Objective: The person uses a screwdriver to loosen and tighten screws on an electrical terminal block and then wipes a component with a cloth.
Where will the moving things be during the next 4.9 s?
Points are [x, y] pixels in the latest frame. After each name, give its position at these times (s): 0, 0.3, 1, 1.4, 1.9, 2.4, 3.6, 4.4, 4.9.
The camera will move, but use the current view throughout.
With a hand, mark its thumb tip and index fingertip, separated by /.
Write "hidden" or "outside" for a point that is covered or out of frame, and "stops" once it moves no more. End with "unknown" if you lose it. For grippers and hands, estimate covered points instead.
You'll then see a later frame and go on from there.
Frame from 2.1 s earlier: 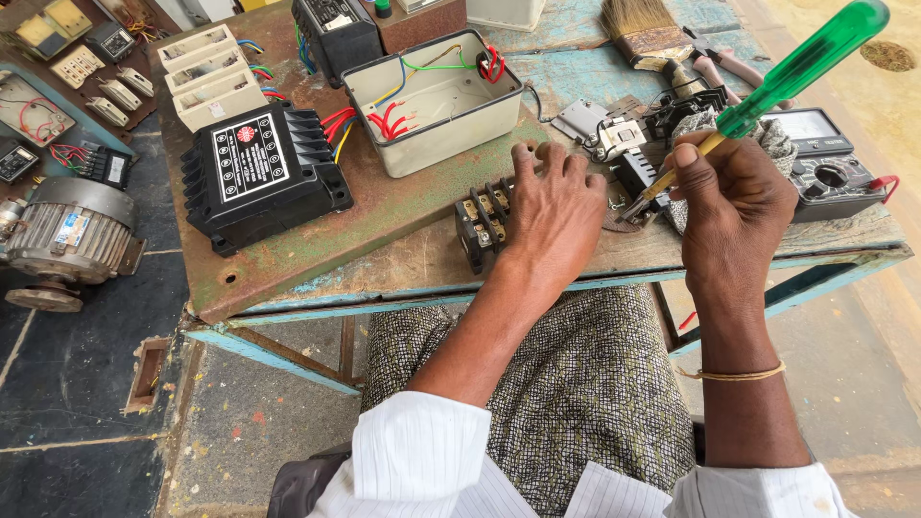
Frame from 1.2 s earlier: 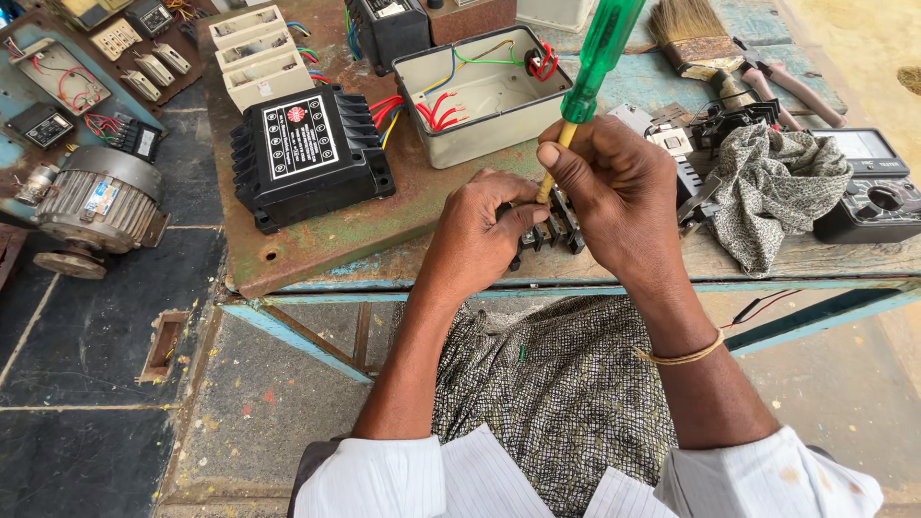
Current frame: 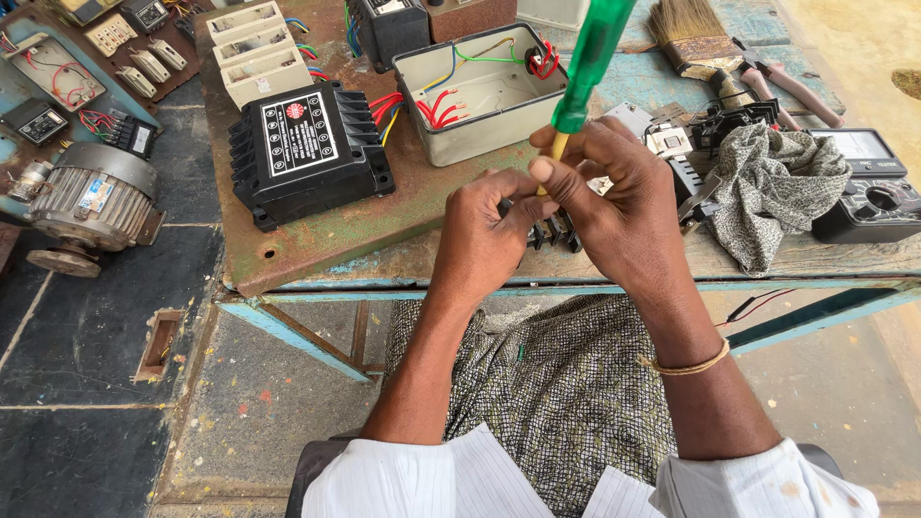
green-handled screwdriver: [570, 115] [574, 110] [580, 120] [568, 124] [577, 119] [638, 110] [702, 177] [718, 196] [718, 196]
black terminal block: [543, 226] [547, 224] [544, 226] [540, 228] [539, 225] [547, 218] [540, 214] [556, 209] [556, 209]
small metal screw: hidden hidden hidden hidden hidden [533, 228] [526, 222] [622, 230] [686, 235]
left hand: [562, 202]/[557, 196] [554, 199]/[558, 187] [559, 208]/[540, 191] [556, 211]/[535, 197] [551, 233]/[530, 195] [531, 251]/[530, 223] [527, 239]/[521, 219] [579, 234]/[577, 214] [686, 244]/[685, 236]
right hand: [543, 159]/[535, 134] [552, 159]/[544, 126] [537, 167]/[545, 135] [530, 173]/[535, 143] [547, 169]/[548, 146] [599, 158]/[596, 132] [723, 203]/[735, 194] [588, 219]/[557, 233] [714, 231]/[684, 240]

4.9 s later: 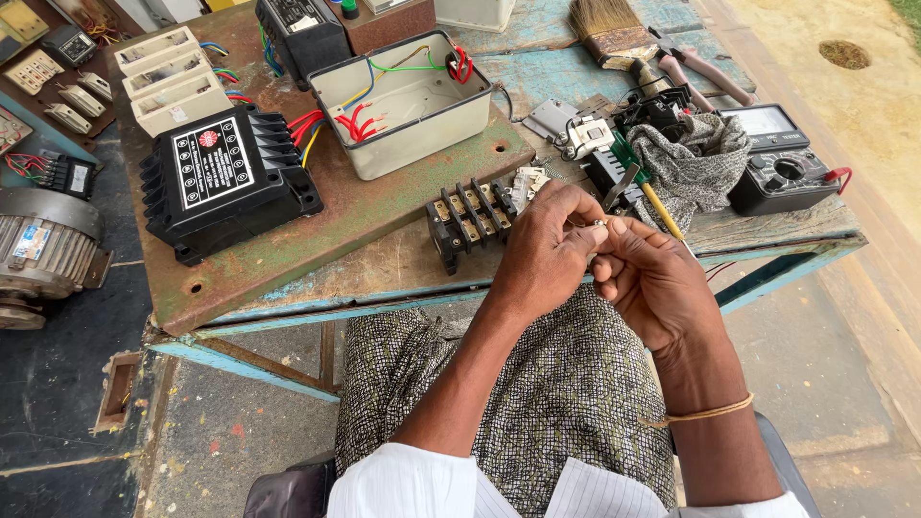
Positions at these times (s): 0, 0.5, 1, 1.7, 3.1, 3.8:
black terminal block: [472, 217] [472, 217] [472, 217] [461, 228] [463, 233] [459, 237]
small metal screw: [600, 224] [571, 204] hidden hidden hidden hidden
left hand: [602, 234]/[599, 225] [572, 208]/[571, 198] [508, 230]/[518, 195] [484, 259]/[466, 193] [485, 265]/[469, 197] [484, 269]/[471, 199]
right hand: [626, 218]/[600, 229] [586, 203]/[582, 214] [614, 209]/[601, 203] [499, 237]/[489, 211] [519, 249]/[515, 226] [484, 254]/[478, 228]

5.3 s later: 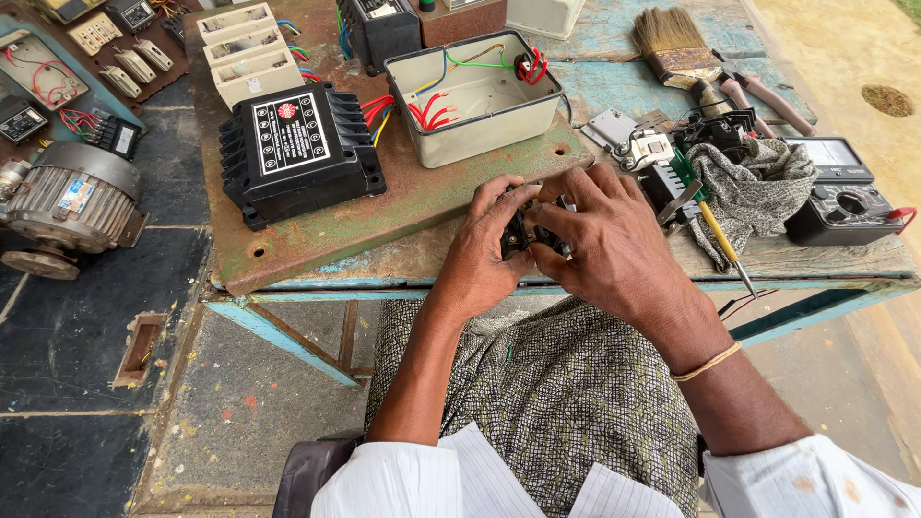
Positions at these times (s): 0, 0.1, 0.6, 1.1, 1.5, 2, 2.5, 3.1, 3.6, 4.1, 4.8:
small brass contact plate: hidden hidden hidden hidden hidden [563, 241] [564, 241] [585, 237] [601, 234] hidden hidden
left hand: [535, 261]/[536, 186] [531, 261]/[536, 186] [545, 269]/[538, 195] [511, 268]/[510, 185] [552, 275]/[511, 192] [566, 273]/[512, 180] [542, 263]/[535, 206] [542, 257]/[534, 213] [543, 255]/[530, 212] [529, 269]/[537, 210] [528, 249]/[532, 211]
right hand: [534, 256]/[531, 224] [536, 254]/[531, 222] [579, 204]/[583, 196] [616, 250]/[612, 238] [565, 235]/[568, 217] [572, 215]/[570, 187] [572, 261]/[569, 222] [625, 210]/[625, 197] [608, 242]/[602, 225] [559, 258]/[554, 233] [621, 247]/[618, 235]

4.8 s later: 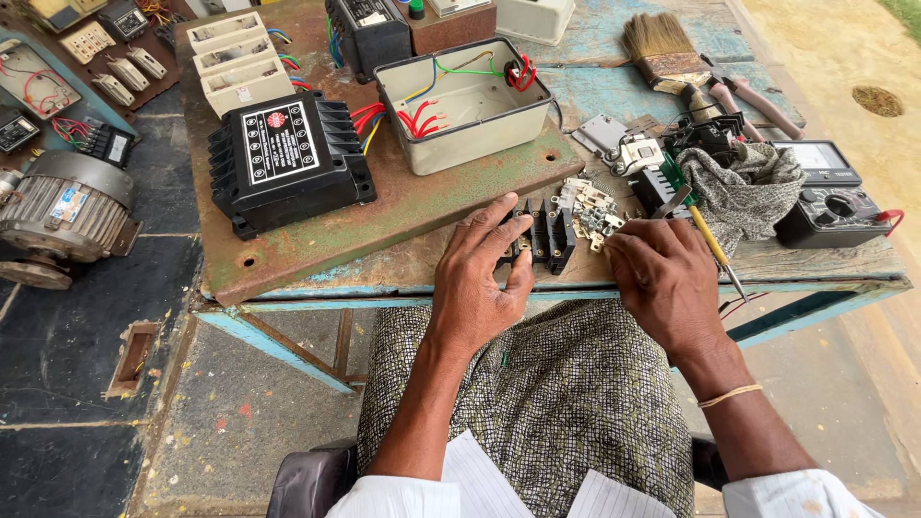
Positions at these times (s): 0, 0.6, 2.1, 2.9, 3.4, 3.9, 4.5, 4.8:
grey patterned cloth: [743, 189] [743, 189] [743, 189] [743, 189] [743, 189] [761, 156] outside outside
left hand: [523, 255]/[526, 217] [519, 272]/[507, 202] [514, 247]/[508, 204] [534, 264]/[501, 197] [534, 265]/[500, 196] [724, 312]/[740, 249] [724, 275]/[710, 230] [839, 269]/[780, 162]
right hand: [616, 252]/[613, 240] [530, 274]/[527, 236] [529, 262]/[522, 235] [622, 246]/[626, 242] [738, 194]/[755, 166] [737, 191]/[761, 174] outside [893, 124]/[872, 115]

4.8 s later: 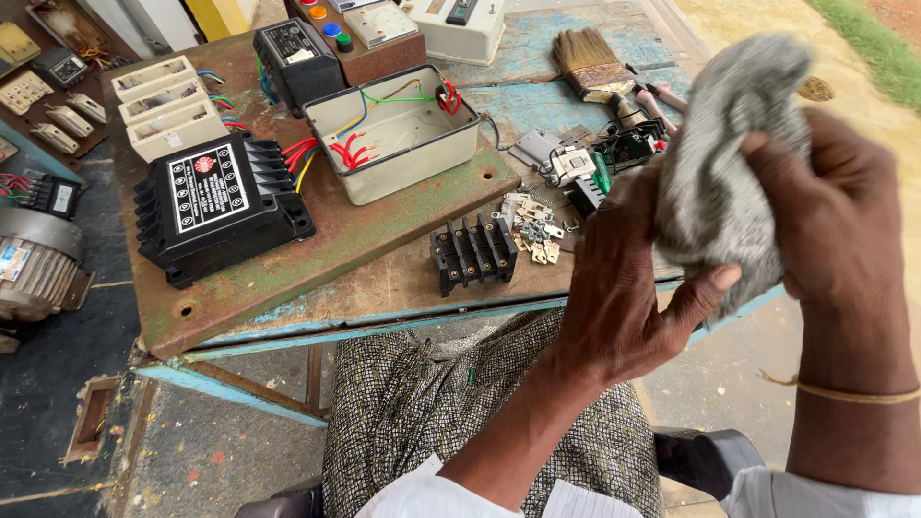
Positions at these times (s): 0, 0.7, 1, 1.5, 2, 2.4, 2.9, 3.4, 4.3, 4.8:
black terminal block: [473, 253] [473, 253] [469, 258] [464, 266] [464, 266] [466, 271] [475, 276] [471, 281] [477, 283] [474, 275]
grey patterned cloth: [731, 173] [446, 363] [470, 273] [466, 288] [459, 293] [465, 334] [476, 338] [485, 316] [468, 332] [472, 311]
left hand: [715, 279]/[657, 184] [404, 273]/[372, 267] [474, 286]/[459, 210] [480, 317]/[447, 227] [459, 277]/[467, 242] [459, 273]/[471, 250] [470, 294]/[476, 255] [464, 292]/[472, 252] stops
right hand: [747, 142]/[731, 134] [503, 339]/[498, 349] [528, 248]/[544, 240] [506, 276]/[501, 231] [503, 296]/[494, 239] [496, 296]/[510, 273] [507, 289]/[505, 263] [499, 268]/[515, 235] [496, 293]/[510, 256] [496, 277]/[507, 247]

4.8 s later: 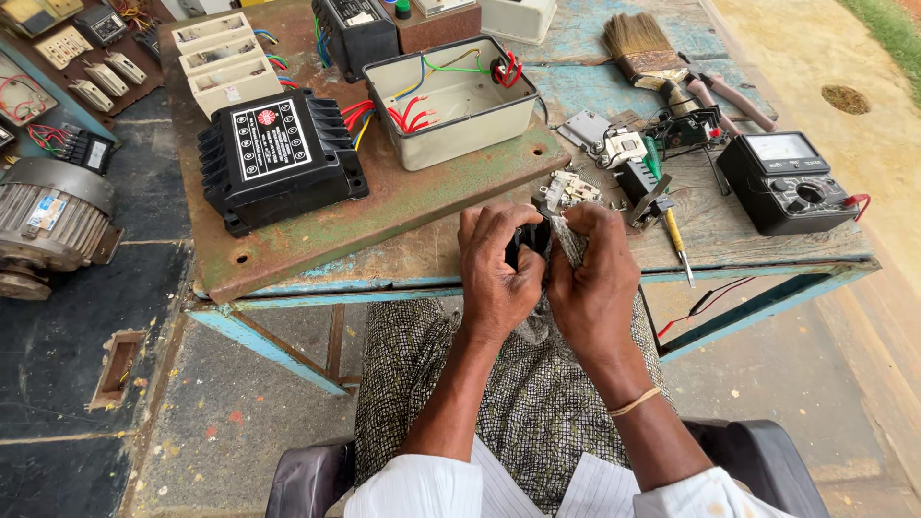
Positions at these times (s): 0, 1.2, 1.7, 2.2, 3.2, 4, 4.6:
grey patterned cloth: [558, 259] [566, 285] [555, 251] [551, 279] [556, 293] [550, 287] [547, 288]
right hand: [556, 242]/[574, 211] [583, 242]/[593, 229] [561, 220]/[571, 198] [555, 269]/[561, 237] [557, 260]/[564, 245] [553, 220]/[565, 207] [547, 237]/[558, 222]

